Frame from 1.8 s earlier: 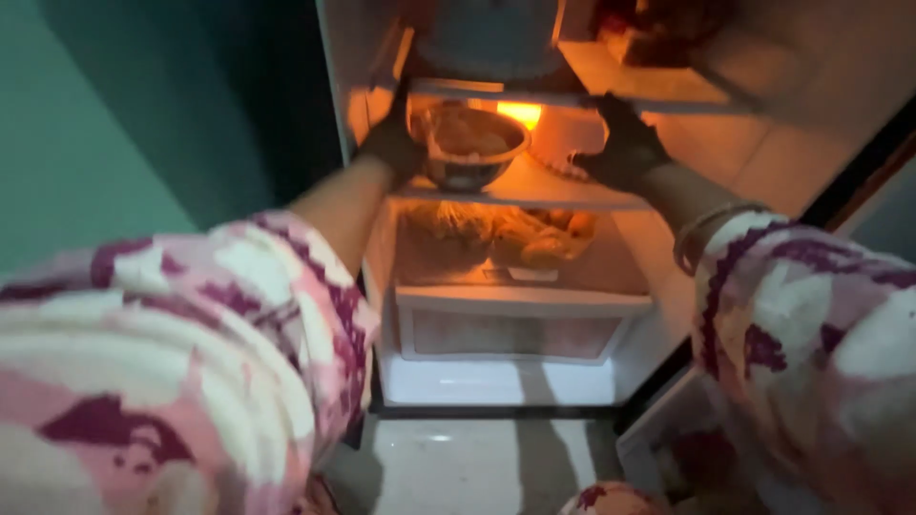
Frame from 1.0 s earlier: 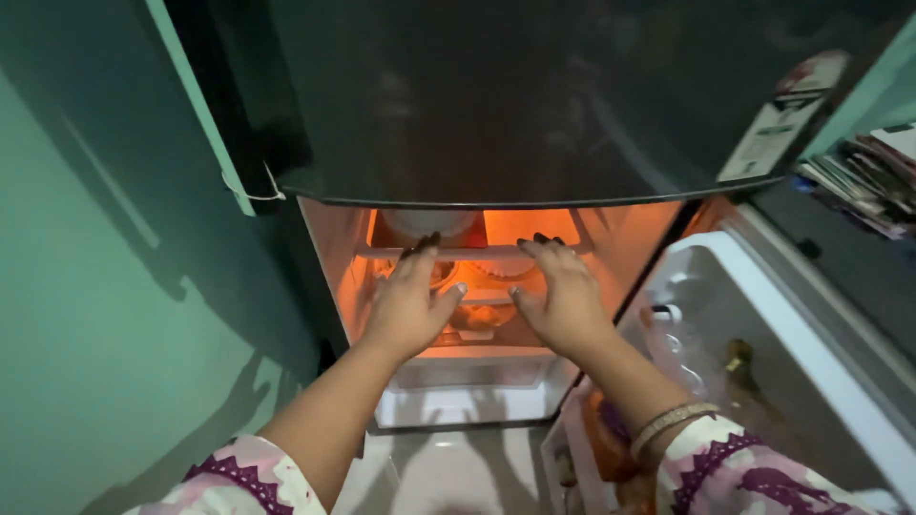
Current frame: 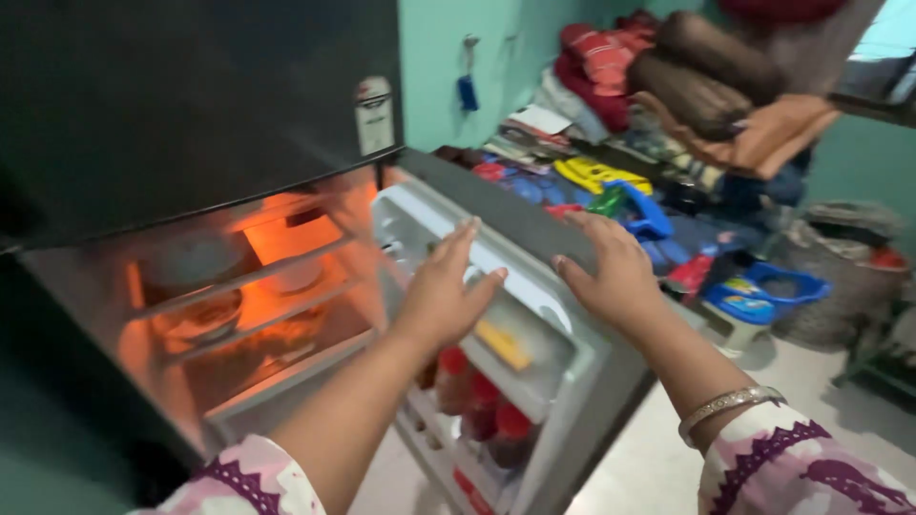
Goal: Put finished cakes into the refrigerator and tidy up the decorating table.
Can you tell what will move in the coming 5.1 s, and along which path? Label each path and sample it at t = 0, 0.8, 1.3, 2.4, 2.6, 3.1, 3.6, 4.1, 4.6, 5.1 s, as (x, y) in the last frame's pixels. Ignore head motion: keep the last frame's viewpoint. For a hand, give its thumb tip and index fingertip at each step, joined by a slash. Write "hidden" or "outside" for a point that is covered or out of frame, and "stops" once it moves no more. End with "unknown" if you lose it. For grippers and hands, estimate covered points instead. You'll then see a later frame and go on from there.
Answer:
dark grey lower refrigerator door: (515, 351) (610, 350) (544, 437) (358, 374) (351, 336) (357, 351) (357, 351) (357, 351) hidden hidden
left hand: (501, 274)/(471, 220) (593, 281)/(553, 237) (462, 348)/(425, 297) (243, 386)/(188, 320) (239, 367)/(189, 304) (256, 343)/(203, 284) (390, 343)/(351, 284) (604, 354)/(582, 286) outside outside
right hand: (559, 262)/(571, 213) (606, 305)/(617, 298) (520, 418)/(529, 399) (276, 373)/(221, 308) (284, 357)/(231, 294) (285, 337)/(245, 275) (418, 345)/(403, 283) (627, 367)/(631, 304) outside outside

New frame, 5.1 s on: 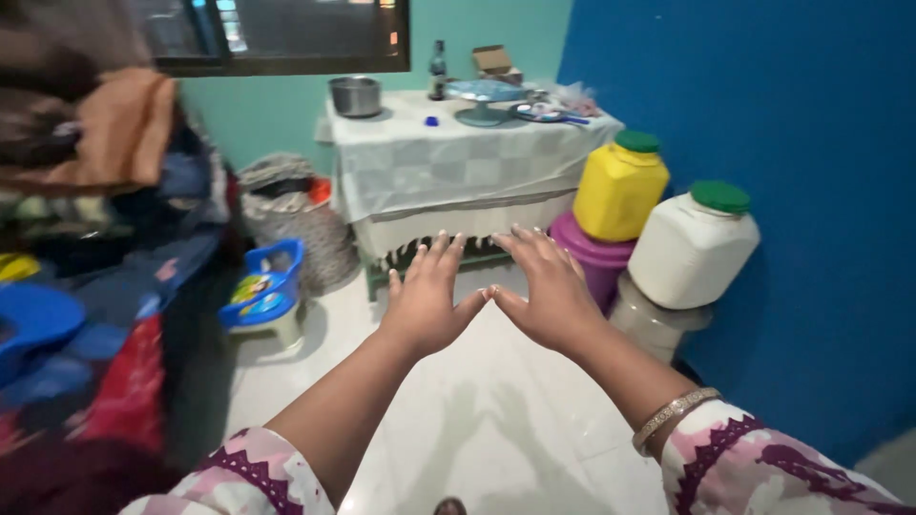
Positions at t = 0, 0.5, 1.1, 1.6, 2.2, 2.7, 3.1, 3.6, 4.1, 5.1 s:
blue bottle cap: (431, 122) (431, 122) (431, 122) (431, 122) (431, 122) (431, 122) (431, 122) (431, 122) (439, 122) (469, 35)
left hand: (488, 296)/(456, 235) (544, 165)/(526, 130) (532, 106)/(517, 84) (522, 85)/(507, 68) (491, 67)/(484, 56) (481, 73)/(472, 63) (482, 72)/(468, 66) (473, 74)/(459, 69) (445, 106)/(440, 102) (441, 41)/(424, 42)
right hand: (491, 291)/(498, 234) (558, 161)/(562, 126) (541, 105)/(543, 83) (527, 84)/(527, 67) (494, 67)/(493, 54) (480, 71)/(476, 60) (476, 74)/(473, 68) (477, 71)/(475, 66) (445, 64)/(439, 58) (467, 27)/(470, 20)

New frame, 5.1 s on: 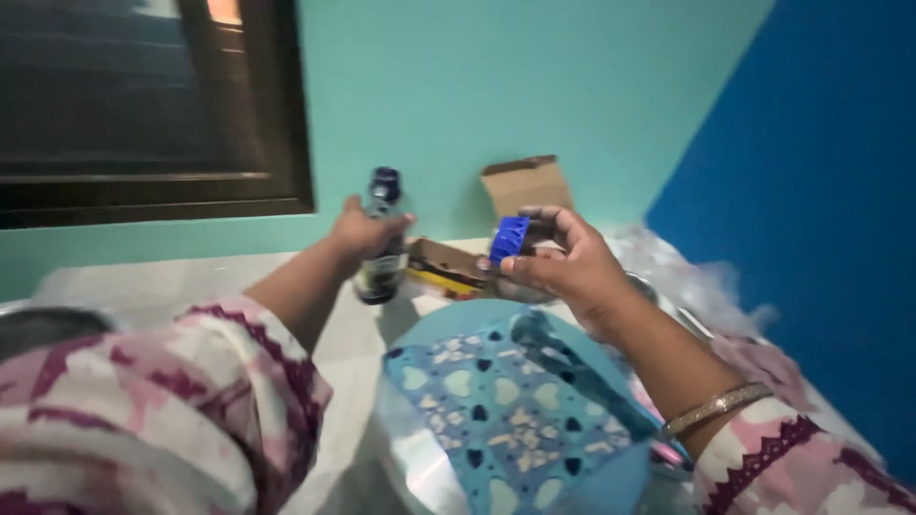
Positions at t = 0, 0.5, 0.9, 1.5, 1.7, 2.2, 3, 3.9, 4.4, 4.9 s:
blue bottle cap: (508, 240) (529, 256) (362, 214) (308, 291) (319, 292) (314, 298) (315, 296) (360, 235) (370, 239) (370, 239)
dark syrup bottle: (381, 246) (385, 248) (324, 321) (320, 374) (321, 377) (322, 382) (325, 372) (361, 305) (370, 309) (370, 309)
left hand: (410, 222)/(357, 201) (395, 220)/(362, 199) (346, 273)/(312, 253) (337, 337)/(308, 319) (337, 343)/(309, 318) (340, 347)/(315, 320) (354, 404)/(293, 341) (388, 315)/(313, 273) (511, 302)/(478, 277) (789, 383)/(748, 362)
right hand: (512, 265)/(522, 216) (533, 279)/(538, 230) (367, 239)/(357, 184) (285, 322)/(306, 273) (292, 273)/(335, 262) (305, 328)/(297, 267) (322, 341)/(311, 256) (492, 308)/(492, 276) (536, 326)/(529, 303) (758, 374)/(746, 355)

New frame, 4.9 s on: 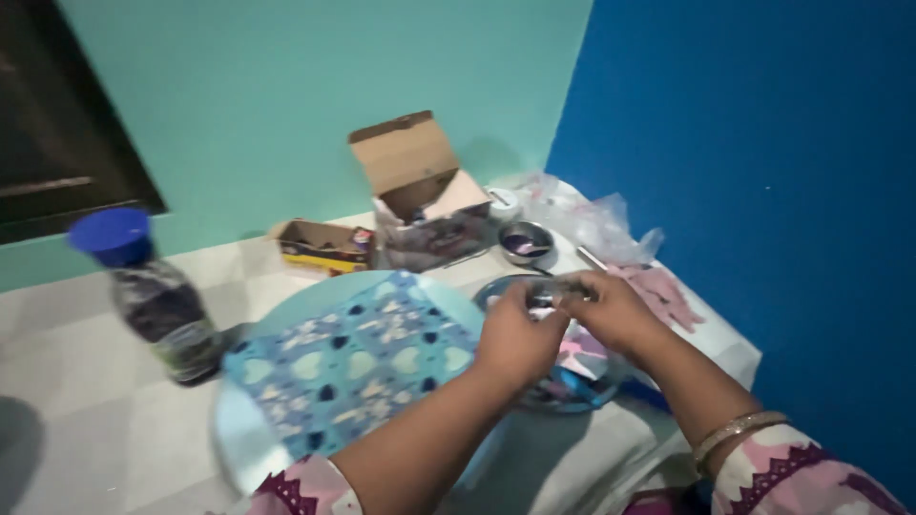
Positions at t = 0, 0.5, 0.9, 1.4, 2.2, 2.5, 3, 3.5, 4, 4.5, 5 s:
round steel plate: (551, 348) (563, 340) (550, 341) (559, 328) (496, 312) (381, 375) outside outside outside outside outside
cream-covered metal beater: (557, 304) (557, 304) (557, 304) (571, 292) (499, 250) (397, 287) outside outside hidden hidden hidden
cream-covered metal beater: hidden (562, 327) (562, 327) (572, 309) (510, 299) (382, 369) outside outside outside outside outside
blue-handled palette knife with pink scraper: (601, 366) (601, 366) (601, 366) (632, 365) (594, 371) (490, 453) outside outside outside outside outside
light blue silicone spatula: (570, 383) (570, 383) (570, 383) (573, 333) (518, 392) outside outside outside hidden hidden hidden
small pink-handled knife: hidden hidden (529, 383) (544, 369) (465, 367) (352, 436) outside outside outside outside outside
left hand: (562, 310)/(538, 295) (561, 367)/(501, 348) (523, 396)/(518, 396) (522, 381)/(505, 377) (438, 390)/(389, 362) outside/(218, 483) outside outside outside outside outside
right hand: (558, 304)/(555, 287) (623, 321)/(612, 298) (615, 324)/(609, 288) (627, 309)/(616, 280) (575, 286)/(560, 259) (481, 329)/(461, 298) (47, 445)/(36, 408) outside outside outside outside

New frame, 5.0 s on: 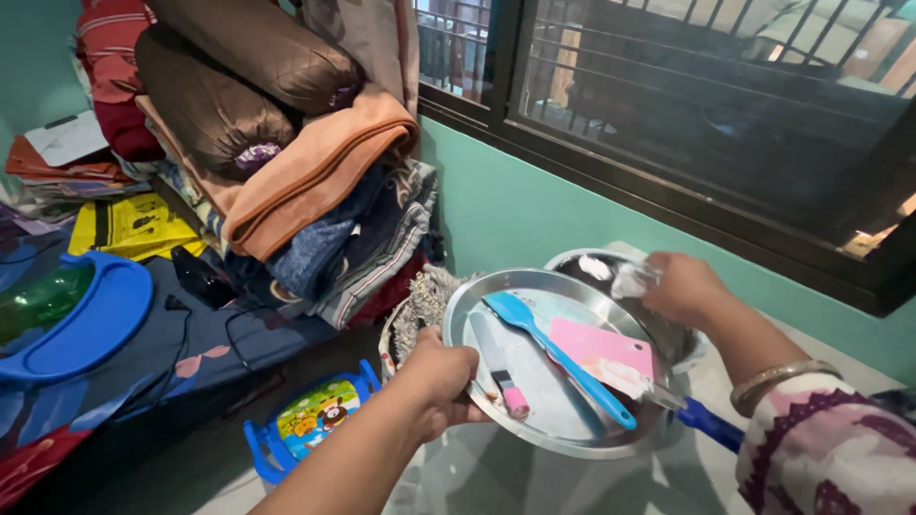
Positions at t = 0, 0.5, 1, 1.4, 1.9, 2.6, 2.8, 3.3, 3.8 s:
round steel plate: (558, 363) (548, 352) (547, 357) (541, 354) (552, 351) (557, 355) (558, 353) (563, 354) (515, 341)
blue-handled palette knife with pink scraper: (647, 389) (637, 331) (651, 325) (671, 321) (668, 358) stops
light blue silicone spatula: (557, 356) (559, 326) (559, 334) (553, 335) (559, 327) (645, 293) (639, 314) stops
small pink-handled knife: (504, 382) (499, 371) (496, 371) (489, 368) (503, 362) (507, 365) (509, 362) (526, 378) (640, 272)
left hand: (480, 363)/(466, 334) (473, 354)/(460, 327) (468, 352)/(462, 325) (461, 344)/(466, 321) (474, 343)/(483, 325) (477, 344)/(474, 322) (480, 342)/(479, 320) (487, 348)/(492, 329) (430, 307)/(445, 306)
right hand: (644, 298)/(643, 268) (632, 332)/(631, 314) (662, 343)/(652, 307) (683, 333)/(676, 312) (577, 334)/(578, 321) (658, 320)/(674, 304) (648, 302)/(655, 298) (515, 378)/(528, 353) (644, 279)/(647, 273)

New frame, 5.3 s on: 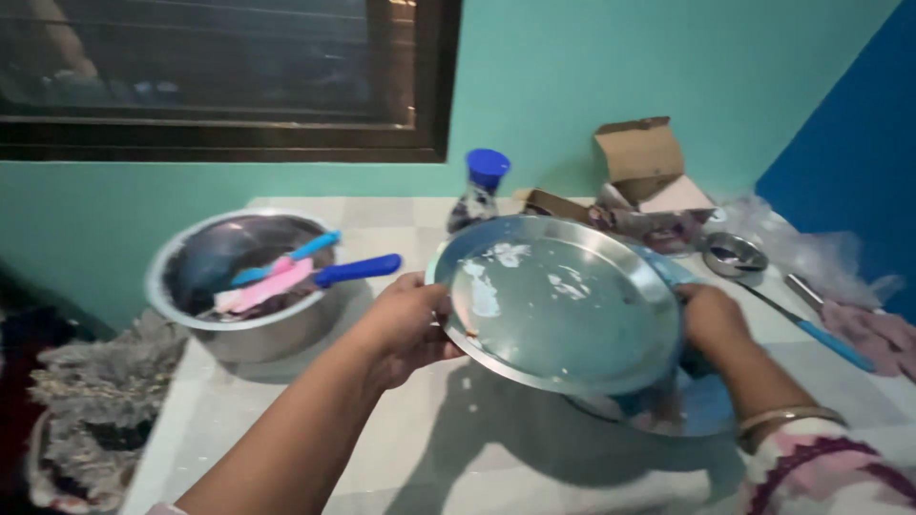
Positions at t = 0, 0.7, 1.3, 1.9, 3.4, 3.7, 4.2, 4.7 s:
blue heart-patterned cloth: (661, 375) (725, 268) (745, 238) (663, 239) (699, 237) (717, 235) (641, 202) (663, 246)
round steel plate: (555, 305) (607, 266) (658, 313) (680, 316) stops
left hand: (451, 304)/(458, 288) (522, 297)/(521, 282) (585, 291)/(553, 277) (658, 239)/(661, 221) (765, 293)/(769, 276) (715, 222)/(752, 244) (668, 203)/(682, 210) (666, 174)/(709, 202)
right hand: (669, 308)/(672, 291) (762, 219)/(755, 217) (815, 179)/(787, 186) (673, 246)/(652, 215) (719, 192)/(692, 235) (774, 173)/(720, 205) (665, 231)/(653, 211) (682, 211)/(654, 218)

